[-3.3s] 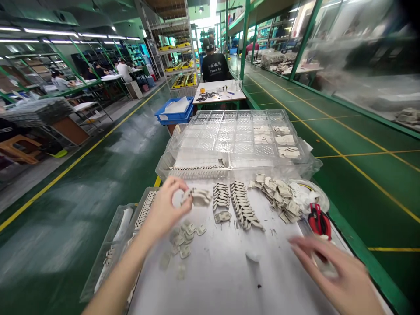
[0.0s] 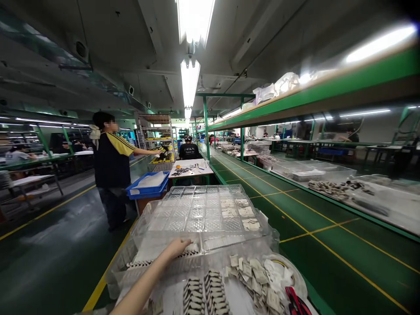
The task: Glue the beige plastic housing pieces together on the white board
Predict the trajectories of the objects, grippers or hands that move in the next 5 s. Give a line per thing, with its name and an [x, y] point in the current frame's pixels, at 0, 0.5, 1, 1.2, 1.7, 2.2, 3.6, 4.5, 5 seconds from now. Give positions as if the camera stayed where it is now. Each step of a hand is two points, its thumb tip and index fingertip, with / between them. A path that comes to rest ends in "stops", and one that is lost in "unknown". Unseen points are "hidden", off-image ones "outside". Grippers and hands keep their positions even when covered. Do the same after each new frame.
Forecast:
beige angled housing piece: [191, 244] [171, 255] outside outside outside stops
pile of beige square pieces: [253, 280] [253, 280] [253, 280] [253, 280] [253, 280] [253, 280] [253, 280] [272, 304] [267, 306]
left hand: [195, 240]/[189, 246] [165, 263]/[166, 265] outside outside outside outside outside outside outside

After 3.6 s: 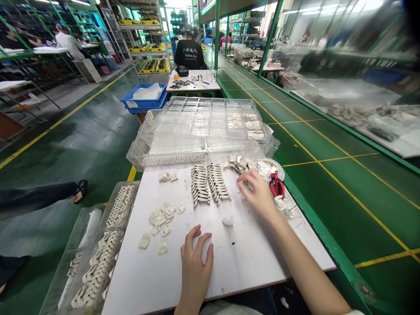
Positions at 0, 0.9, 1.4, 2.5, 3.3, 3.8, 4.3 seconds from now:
pile of beige square pieces: [241, 166] [253, 180] [248, 182] [249, 186] stops
left hand: [207, 244]/[212, 237] [206, 243]/[211, 236] [206, 243]/[211, 237] [205, 243]/[209, 235] [200, 250]/[205, 246] unknown
right hand: [239, 180]/[236, 181] [226, 174]/[223, 166] [240, 162]/[241, 159] [259, 164]/[262, 163] [277, 230]/[269, 229] [229, 228]/[232, 229] [230, 229]/[233, 229]

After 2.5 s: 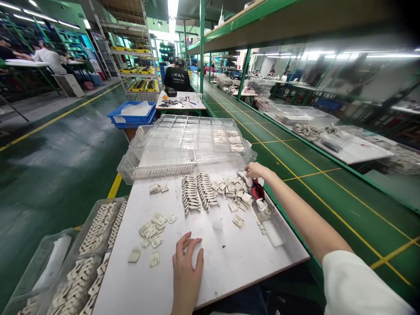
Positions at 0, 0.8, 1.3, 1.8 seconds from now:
right hand: [242, 173]/[245, 172] [257, 222]/[252, 224] [220, 232]/[222, 233] [220, 233]/[223, 233]

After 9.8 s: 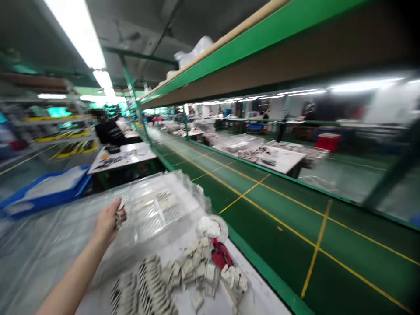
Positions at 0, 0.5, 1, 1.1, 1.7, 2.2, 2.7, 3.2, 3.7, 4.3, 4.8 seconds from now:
handful of flat beige covers: [119, 215] outside outside outside hidden hidden hidden hidden hidden hidden hidden
left hand: [125, 199]/[120, 212] outside outside outside outside outside outside outside outside outside outside

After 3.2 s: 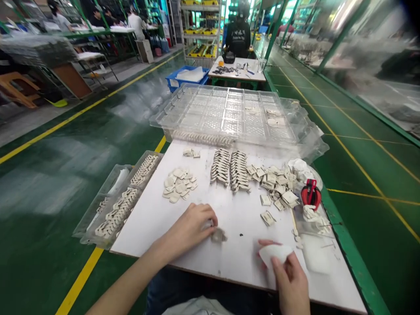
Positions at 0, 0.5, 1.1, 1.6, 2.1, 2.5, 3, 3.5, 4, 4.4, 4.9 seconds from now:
white glue bottle: [276, 254] [264, 244] [283, 226] [273, 227] [272, 227] [271, 227] [273, 229] [271, 232] [274, 231] [275, 230] [263, 206]
beige angled housing piece: [219, 234] [224, 242] [233, 236] [234, 235] [235, 235] [235, 235] [234, 234] stops
left hand: [215, 221]/[216, 224] [221, 251]/[228, 236] [228, 230]/[239, 230] [228, 226]/[238, 228] stops
right hand: [269, 253]/[266, 249] [264, 244]/[260, 245] [279, 214]/[278, 232] [266, 213]/[271, 235] [265, 214]/[271, 236] [263, 214]/[269, 236] [265, 215]/[272, 237] [263, 217]/[272, 240] [266, 218]/[275, 240] [270, 215]/[276, 238] [253, 205]/[255, 202]

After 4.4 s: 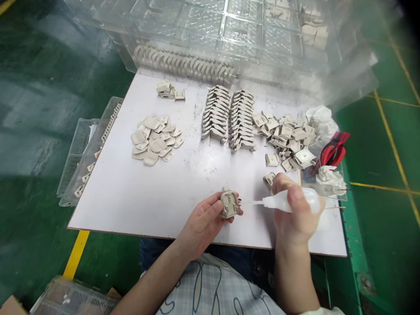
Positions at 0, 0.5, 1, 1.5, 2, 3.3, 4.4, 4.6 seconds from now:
white glue bottle: [290, 201] [269, 168] [253, 165] stops
beige angled housing piece: [229, 203] [227, 206] [188, 207] [173, 207] [171, 218] [186, 222] [205, 220] [204, 220]
flat beige cover piece: hidden hidden hidden hidden hidden [204, 209] [224, 215] [224, 215]
left hand: [226, 198]/[239, 196] [223, 199]/[236, 198] [177, 206]/[197, 197] [162, 202]/[185, 194] [155, 219]/[186, 202] [174, 218]/[197, 207] [195, 214]/[215, 209] [195, 214]/[215, 208]
right hand: [293, 185]/[289, 211] [260, 169]/[261, 163] [254, 177]/[260, 172] [219, 142]/[214, 136] [232, 192]/[231, 189] [295, 211]/[302, 199] [292, 190]/[278, 200] [287, 188]/[275, 198]

